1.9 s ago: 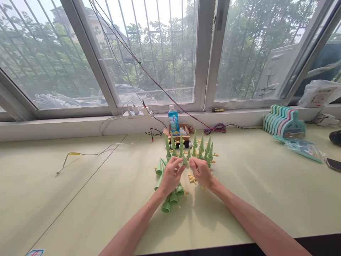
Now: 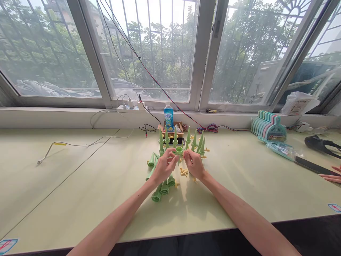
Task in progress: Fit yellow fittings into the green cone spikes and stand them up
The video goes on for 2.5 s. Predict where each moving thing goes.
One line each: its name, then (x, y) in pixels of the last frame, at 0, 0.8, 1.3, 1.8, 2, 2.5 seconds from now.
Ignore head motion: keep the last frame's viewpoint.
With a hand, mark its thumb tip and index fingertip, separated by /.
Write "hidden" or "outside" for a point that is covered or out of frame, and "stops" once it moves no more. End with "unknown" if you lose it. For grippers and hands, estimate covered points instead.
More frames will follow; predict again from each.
green cone spike: (179, 152) (177, 158) (178, 160) (178, 155) (179, 154) (178, 159)
left hand: (179, 156)/(178, 153) (176, 152)/(179, 166) (179, 157)/(178, 164) (180, 159)/(183, 156) (176, 154)/(177, 153) (178, 155)/(177, 157)

